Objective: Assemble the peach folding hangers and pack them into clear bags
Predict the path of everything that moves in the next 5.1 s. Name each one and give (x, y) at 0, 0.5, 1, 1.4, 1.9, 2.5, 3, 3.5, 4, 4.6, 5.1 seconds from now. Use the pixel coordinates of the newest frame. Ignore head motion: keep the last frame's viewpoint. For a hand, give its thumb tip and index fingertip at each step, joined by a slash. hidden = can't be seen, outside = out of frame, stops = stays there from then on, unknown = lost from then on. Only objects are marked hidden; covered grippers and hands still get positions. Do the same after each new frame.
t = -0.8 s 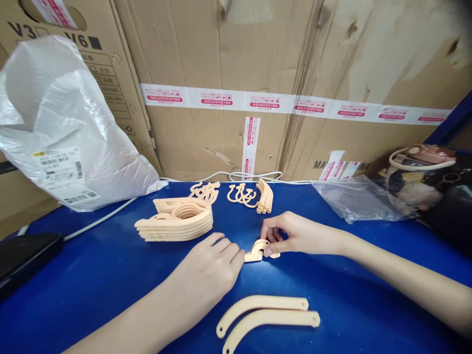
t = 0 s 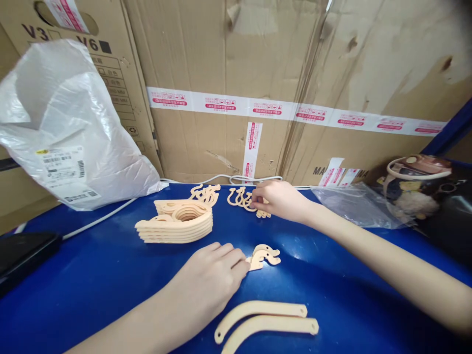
peach curved hanger arm: (265, 324) (265, 324) (267, 311) (262, 285) (262, 287) (262, 287) (262, 287) (267, 287) (281, 276) (241, 246) (194, 255)
peach curved hanger arm: (258, 307) (258, 307) (265, 299) (261, 275) stops
peach hanger hook: (237, 200) (237, 200) (236, 199) (236, 200) (230, 208) (231, 245) (256, 214) (265, 212) (271, 210) (269, 213) (272, 216)
peach hanger end piece with clip: (258, 260) (259, 249) (255, 251) stops
left hand: (243, 267)/(249, 272) (246, 260)/(252, 255) (250, 315)/(256, 305) (253, 288)/(255, 282) (232, 222)/(237, 235) (235, 224)/(233, 248) (243, 236)/(234, 253) (251, 294)/(241, 299) (265, 272)/(248, 266) (248, 249)/(233, 271) (250, 259)/(241, 273)
right hand: (253, 203)/(255, 204) (247, 213)/(253, 212) (247, 209)/(253, 212) (247, 204)/(248, 207) (232, 221)/(236, 229) (236, 220)/(236, 214) (253, 227)/(265, 231) (262, 225)/(268, 234) (266, 223)/(266, 216) (264, 230)/(262, 215) (265, 236)/(265, 219)

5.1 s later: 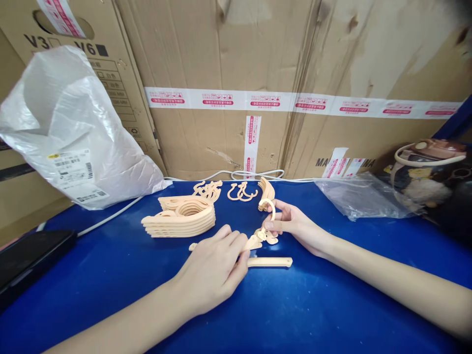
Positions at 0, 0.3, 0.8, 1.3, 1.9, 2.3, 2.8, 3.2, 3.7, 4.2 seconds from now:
peach curved hanger arm: (196, 247) (202, 242) (199, 245) (196, 250) (197, 249) (196, 248) (234, 243) (221, 266) (222, 259) (215, 280)
peach curved hanger arm: (260, 262) (260, 262) (260, 262) (260, 262) (260, 262) (260, 262) (245, 271) (246, 282) (267, 248) (260, 251)
peach hanger hook: (269, 207) (267, 209) (268, 210) (267, 211) (267, 210) (266, 213) (248, 203) (225, 210) (241, 208) (251, 219)
left hand: (249, 250)/(242, 263) (252, 253)/(247, 263) (248, 254)/(249, 252) (247, 256)/(251, 250) (248, 256)/(261, 235) (247, 256)/(262, 236) (255, 242)/(249, 247) (253, 234)/(244, 244) (247, 231)/(253, 231) (251, 235)/(262, 243)
right hand: (264, 227)/(265, 211) (264, 230)/(260, 211) (264, 231)/(256, 202) (262, 230)/(255, 197) (264, 226)/(256, 196) (263, 230)/(256, 200) (254, 273)/(260, 264) (258, 268)/(253, 274) (261, 258)/(272, 260) (258, 260)/(265, 255)

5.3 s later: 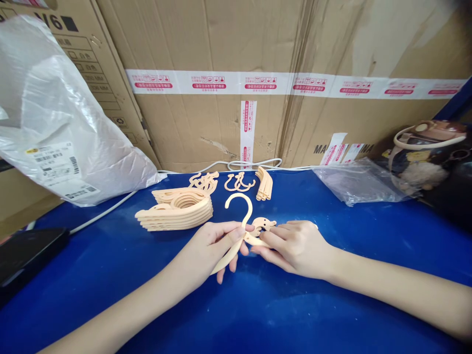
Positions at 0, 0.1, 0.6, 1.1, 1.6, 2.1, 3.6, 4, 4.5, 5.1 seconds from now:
peach curved hanger arm: (225, 261) (225, 260) (227, 259) (229, 251) (228, 245) (264, 258) (277, 249) (263, 252) (262, 248) (267, 248)
peach curved hanger arm: (258, 242) (259, 242) (259, 242) (267, 241) (267, 224) (255, 202) (271, 214) (273, 208) (282, 207) (281, 209)
peach hanger hook: (244, 202) (245, 202) (248, 202) (252, 209) (247, 207) (248, 215) (273, 222) (272, 217) (278, 218) (276, 218)
peach hanger end piece with clip: hidden hidden hidden hidden hidden hidden (253, 233) (245, 236) (241, 233) (242, 239)
left hand: (251, 229)/(256, 236) (253, 230)/(255, 235) (252, 233)/(255, 249) (252, 240)/(244, 256) (250, 237)/(243, 254) (262, 276)/(263, 265) (251, 254)/(258, 238) (227, 235)/(253, 228) (245, 235)/(241, 226) (248, 240)/(236, 257)
right hand: (257, 247)/(268, 246) (256, 248)/(268, 247) (257, 249)/(268, 249) (253, 247)/(260, 240) (276, 231)/(267, 229) (261, 221)/(263, 224) (278, 223)/(273, 220) (273, 254)/(278, 256) (274, 253)/(272, 247) (277, 256)/(263, 244)

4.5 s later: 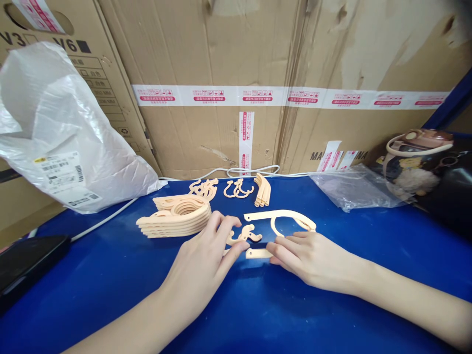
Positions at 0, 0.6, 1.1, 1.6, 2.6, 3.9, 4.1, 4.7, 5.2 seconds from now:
peach curved hanger arm: (260, 254) (264, 254) (267, 255) (268, 260) (269, 264) (266, 270) (266, 270) (265, 275) (267, 261)
peach curved hanger arm: (279, 213) (278, 216) (277, 211) (277, 213) (275, 221) (275, 225) (274, 225) (272, 222) (259, 217)
peach hanger hook: (275, 224) (273, 224) (274, 221) (274, 223) (273, 232) (272, 235) (272, 236) (270, 235) (260, 230)
peach hanger end piece with clip: (240, 239) (241, 245) (248, 248) (247, 258) (248, 267) (245, 272) (245, 273) (243, 281) (239, 275)
left hand: (244, 241)/(239, 232) (246, 246)/(234, 263) (248, 251)/(243, 270) (253, 267)/(249, 268) (254, 268)/(242, 255) (255, 271)/(236, 276) (254, 271)/(236, 278) (256, 281)/(245, 278) (254, 273)/(239, 279)
right hand: (271, 259)/(270, 253) (274, 261)/(261, 249) (276, 260)/(263, 250) (276, 264)/(261, 254) (274, 270)/(262, 267) (273, 275)/(260, 269) (272, 276)/(258, 269) (272, 278)/(256, 268) (284, 248)/(274, 244)

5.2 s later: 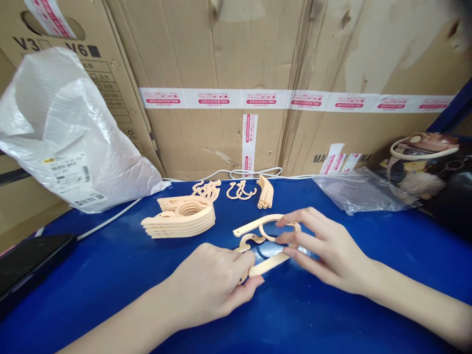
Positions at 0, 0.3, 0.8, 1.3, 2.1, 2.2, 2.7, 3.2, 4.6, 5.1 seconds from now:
peach curved hanger arm: (271, 264) (275, 266) (282, 297) (270, 287) (272, 284) (269, 285) (271, 277) (279, 280) (255, 321) (246, 268)
peach curved hanger arm: (264, 219) (262, 234) (264, 226) (270, 215) (275, 212) (275, 212) (275, 210) (267, 240) (271, 279) (251, 285)
peach hanger hook: (265, 232) (270, 245) (263, 238) (266, 223) (269, 219) (269, 219) (269, 218) hidden (256, 271) (247, 259)
peach hanger end piece with clip: (243, 276) (244, 281) (245, 309) (246, 270) (253, 274) (252, 275) hidden hidden (242, 268) (249, 233)
peach hanger end piece with clip: (248, 239) (248, 239) (248, 239) (248, 239) (248, 239) (248, 239) (248, 239) (248, 239) (296, 226) (291, 262)
left hand: (259, 275)/(244, 281) (256, 280)/(242, 286) (252, 284)/(246, 298) (256, 274)/(257, 250) (250, 286)/(270, 280) (262, 310)/(268, 280) (254, 285)/(270, 283) (259, 283)/(270, 280) (256, 272)/(239, 257) (238, 241)/(243, 244)
right hand: (289, 250)/(279, 246) (286, 237)/(278, 240) (282, 241)/(273, 245) (280, 236)/(276, 237) (282, 231)/(283, 239) (281, 231)/(281, 238) (280, 232)/(276, 228) (281, 247)/(272, 252) (288, 212)/(278, 215) (282, 273)/(282, 273)

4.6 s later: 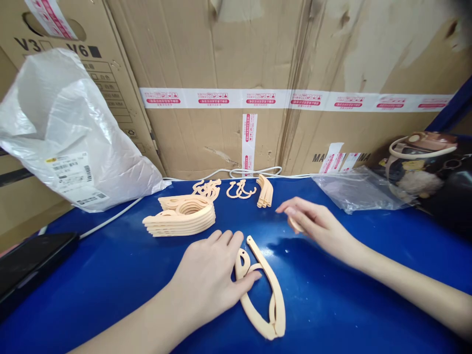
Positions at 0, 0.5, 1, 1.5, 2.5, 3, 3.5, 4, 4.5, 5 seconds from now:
peach curved hanger arm: (254, 316) (246, 265) (239, 228) (227, 231) (224, 238) stops
peach curved hanger arm: (270, 275) (250, 281) (260, 276) (260, 252) (264, 256) (265, 255) (265, 255) (265, 256) (267, 262) (265, 257)
peach hanger hook: (255, 267) (246, 257) hidden hidden hidden hidden hidden hidden hidden hidden
peach hanger end piece with clip: (241, 265) (249, 231) hidden hidden hidden hidden hidden hidden hidden hidden
peach hanger end piece with clip: (294, 223) (288, 259) (281, 229) (278, 239) (284, 252) (287, 247) (284, 248) (285, 250) (282, 257) (284, 249)
left hand: (255, 268)/(239, 255) (237, 239)/(242, 242) (271, 287)/(265, 262) (266, 258)/(257, 264) (263, 265)/(270, 258) (266, 267)/(274, 255) (264, 265)/(270, 260) (263, 268)/(273, 257) (265, 273)/(273, 268) (264, 266)/(274, 256)
right hand: (287, 210)/(277, 213) (280, 269)/(281, 270) (283, 232)/(276, 239) (278, 238)/(291, 256) (279, 254)/(289, 260) (276, 251)/(293, 261) (279, 253)/(293, 261) (276, 255)/(290, 263) (280, 262)/(289, 262) (276, 255)/(291, 264)

